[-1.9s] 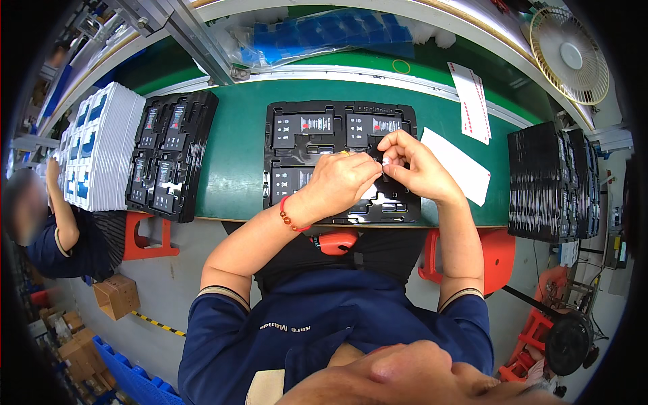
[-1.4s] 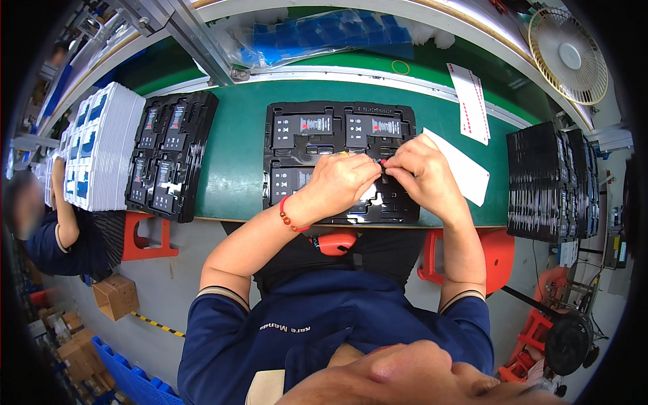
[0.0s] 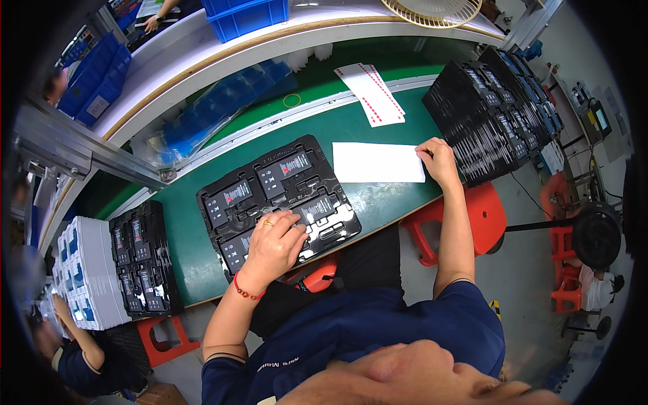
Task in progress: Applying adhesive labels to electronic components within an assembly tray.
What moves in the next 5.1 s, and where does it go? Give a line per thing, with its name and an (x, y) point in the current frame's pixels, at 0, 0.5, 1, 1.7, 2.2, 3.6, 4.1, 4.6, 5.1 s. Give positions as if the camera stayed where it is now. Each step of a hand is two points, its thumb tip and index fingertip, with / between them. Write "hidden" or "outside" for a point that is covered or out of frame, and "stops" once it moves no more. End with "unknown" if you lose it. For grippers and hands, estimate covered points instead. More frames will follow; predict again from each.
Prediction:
black plastic tray of batteries: (277, 209) (277, 209) (277, 209) (277, 209) (277, 209) (279, 211) (249, 233) (148, 285) (138, 264)
small clear label with red tab: hidden hidden (325, 177) (247, 223) (246, 226) hidden hidden hidden hidden
left hand: (303, 236)/(303, 227) (265, 251)/(261, 239) (245, 262)/(240, 250) (248, 239)/(242, 238) (247, 239)/(242, 238) (230, 249)/(226, 242) (206, 273)/(208, 256) (157, 322)/(156, 316) (154, 301)/(146, 303)
right hand: (420, 153)/(420, 148) (430, 158)/(430, 160) (328, 170)/(327, 167) (250, 229)/(239, 218) (251, 230)/(241, 214) (340, 184)/(345, 166) (322, 197)/(317, 172) (323, 195)/(319, 184) (334, 196)/(330, 186)

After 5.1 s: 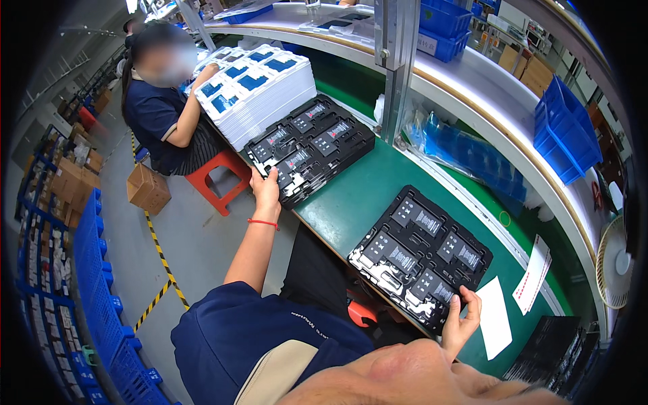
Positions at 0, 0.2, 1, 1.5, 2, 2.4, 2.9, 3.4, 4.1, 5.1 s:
blank white backing sheet: (493, 318) (493, 318) (437, 377) hidden hidden hidden hidden hidden hidden hidden
white label sheet with red tabs: (533, 274) (533, 274) (533, 274) (533, 274) (533, 274) (528, 272) (534, 276) (519, 241) (486, 245) (463, 256)
left hand: (274, 167)/(266, 159) (279, 166)/(268, 155) (387, 197)/(390, 178) (380, 184)/(381, 170) (465, 230)/(475, 222) (457, 222)/(462, 220) (457, 224)/(462, 222) (466, 221)/(475, 209) (464, 227)/(472, 224) (462, 226)/(465, 221)
right hand: (457, 298)/(463, 291) (472, 309)/(481, 302) (428, 382)/(429, 382) (452, 355)/(457, 358) (527, 330)/(538, 336) (521, 276)/(534, 289) (534, 284)/(534, 292) (505, 238)/(504, 230) (485, 239)/(507, 235) (473, 242)/(482, 242)

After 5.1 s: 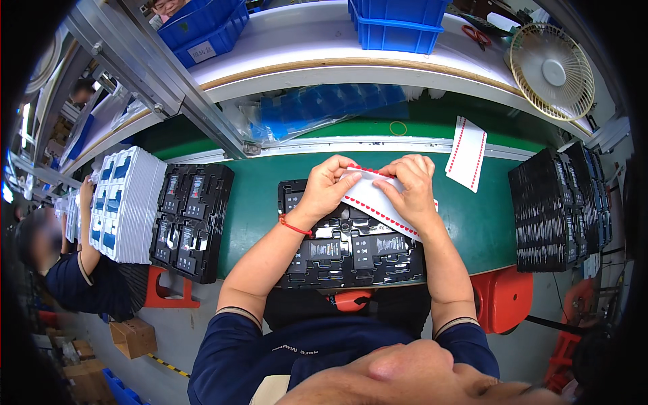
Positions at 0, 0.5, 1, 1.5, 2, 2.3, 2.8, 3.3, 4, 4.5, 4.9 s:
white label sheet with red tabs: (380, 199) (379, 202) (375, 176) (383, 174) (461, 189) (460, 219) stops
small clear label with red tab: hidden hidden hidden hidden hidden hidden hidden (436, 187) (364, 183) (322, 178) (318, 178)
left hand: (356, 176)/(356, 169) (356, 174)/(357, 170) (335, 156)/(336, 152) (340, 158)/(343, 152) (335, 152)/(339, 151) (343, 160)/(345, 154) (344, 159)/(346, 157) (340, 158)/(342, 156) (303, 219)/(317, 199) (309, 192)/(307, 186) (310, 191)/(308, 188)
right hand: (377, 181)/(385, 175) (382, 191)/(390, 173) (414, 175)/(418, 164) (425, 167)/(429, 167) (498, 197)/(499, 196) (486, 202)/(498, 187) (440, 188)/(441, 180) (438, 192)/(439, 190) (370, 180)/(371, 179) (321, 174)/(318, 163) (318, 183)/(315, 170)

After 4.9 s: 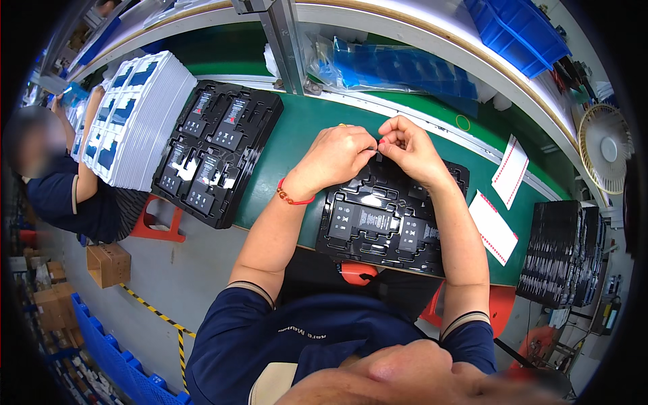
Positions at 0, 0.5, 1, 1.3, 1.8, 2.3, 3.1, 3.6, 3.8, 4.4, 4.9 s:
small clear label with red tab: (382, 143) (379, 142) (379, 149) (371, 158) hidden hidden hidden hidden hidden hidden hidden
small clear label with red tab: hidden hidden hidden hidden (475, 193) (481, 204) (443, 168) (444, 167) (441, 166) (437, 171) (433, 180)
left hand: (371, 153)/(370, 149) (372, 153)/(370, 148) (369, 152)/(370, 147) (360, 179)/(365, 161) (391, 187)/(397, 172) (410, 194)/(427, 178) (427, 177)/(432, 173) (426, 176)/(433, 171) (426, 177)/(433, 171) (426, 177)/(432, 171) (421, 194)/(417, 183)
right hand: (380, 147)/(380, 133) (383, 145)/(386, 129) (382, 157)/(385, 150) (409, 167)/(419, 145) (476, 198)/(479, 195) (480, 204)/(480, 204) (441, 169)/(443, 154) (441, 172)/(444, 155) (444, 172)/(450, 154) (442, 179)/(444, 174) (477, 200)/(479, 190)

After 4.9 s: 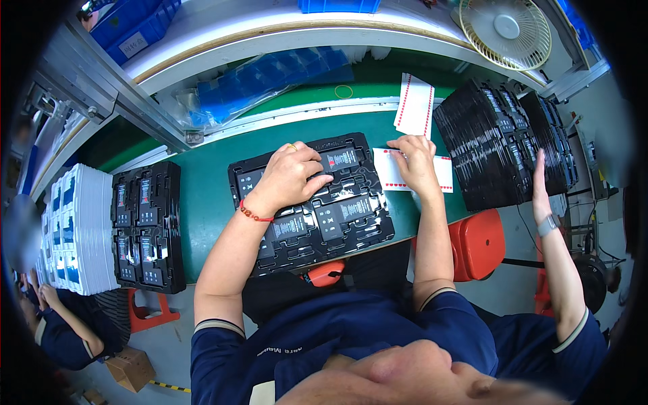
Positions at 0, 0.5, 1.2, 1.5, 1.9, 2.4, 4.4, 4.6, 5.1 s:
small clear label with red tab: hidden (377, 149) (392, 164) (388, 161) (398, 163) (396, 163) (283, 212) (279, 212) (275, 210)
left hand: (327, 180)/(318, 172) (318, 172)/(311, 169) (277, 185)/(274, 178) (264, 253)/(263, 234) (259, 258)/(264, 235) (259, 255)/(262, 236) (275, 223)/(271, 219) (276, 223)/(272, 219) (268, 223)/(267, 219)
right hand: (393, 154)/(390, 144) (379, 153)/(379, 152) (392, 164)/(393, 162) (387, 163)/(388, 161) (397, 161)/(398, 161) (394, 162)/(395, 162) (283, 208)/(271, 186) (281, 212)/(268, 190) (275, 212)/(264, 193)

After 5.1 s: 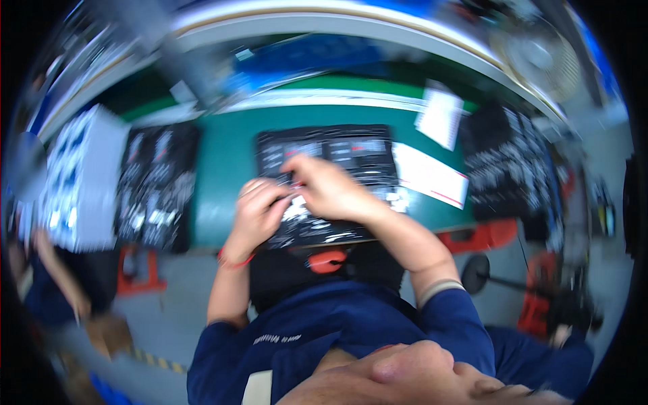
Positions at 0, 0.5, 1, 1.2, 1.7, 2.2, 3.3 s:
left hand: (288, 199)/(288, 194) (276, 197)/(275, 193) (286, 226)/(281, 210) (289, 221)/(284, 205) (331, 261)/(345, 216) (340, 261)/(352, 233) (434, 263)/(439, 248)
right hand: (297, 189)/(290, 167) (290, 200)/(292, 195) (370, 214)/(378, 193) (477, 220)/(482, 214) (511, 229)/(514, 228) (522, 225)/(525, 223) (553, 219)/(547, 215)

